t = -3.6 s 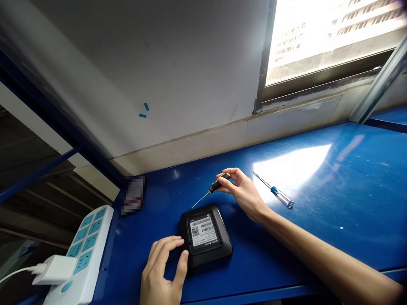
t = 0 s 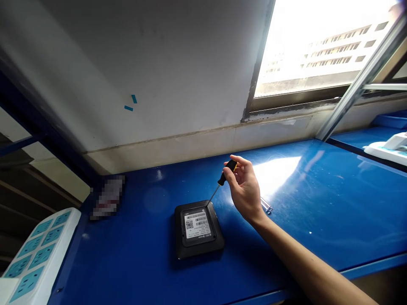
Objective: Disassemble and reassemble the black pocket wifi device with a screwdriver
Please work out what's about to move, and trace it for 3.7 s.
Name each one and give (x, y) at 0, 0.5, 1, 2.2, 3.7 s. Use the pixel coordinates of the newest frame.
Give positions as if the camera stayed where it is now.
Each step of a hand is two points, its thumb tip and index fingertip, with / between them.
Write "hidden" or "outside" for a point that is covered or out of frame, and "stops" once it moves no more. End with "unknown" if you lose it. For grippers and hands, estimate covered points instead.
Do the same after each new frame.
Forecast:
black and yellow screwdriver: (221, 181) (221, 182) (222, 183) (225, 171) (225, 172)
right hand: (226, 167)/(230, 157) (231, 167)/(233, 157) (230, 168)/(230, 158) (227, 157)/(231, 149) (234, 158)/(237, 145)

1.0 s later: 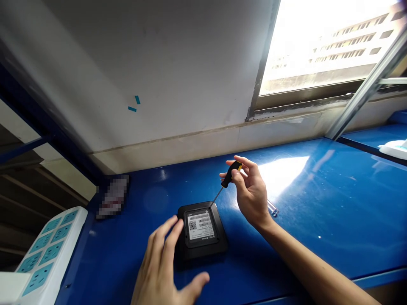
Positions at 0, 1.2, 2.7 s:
black and yellow screwdriver: (225, 184) (229, 172) (229, 173)
left hand: (191, 271)/(186, 241) (211, 234)/(198, 191) (212, 234)/(202, 191)
right hand: (234, 169)/(234, 159) (231, 158)/(235, 150) (238, 159)/(241, 145)

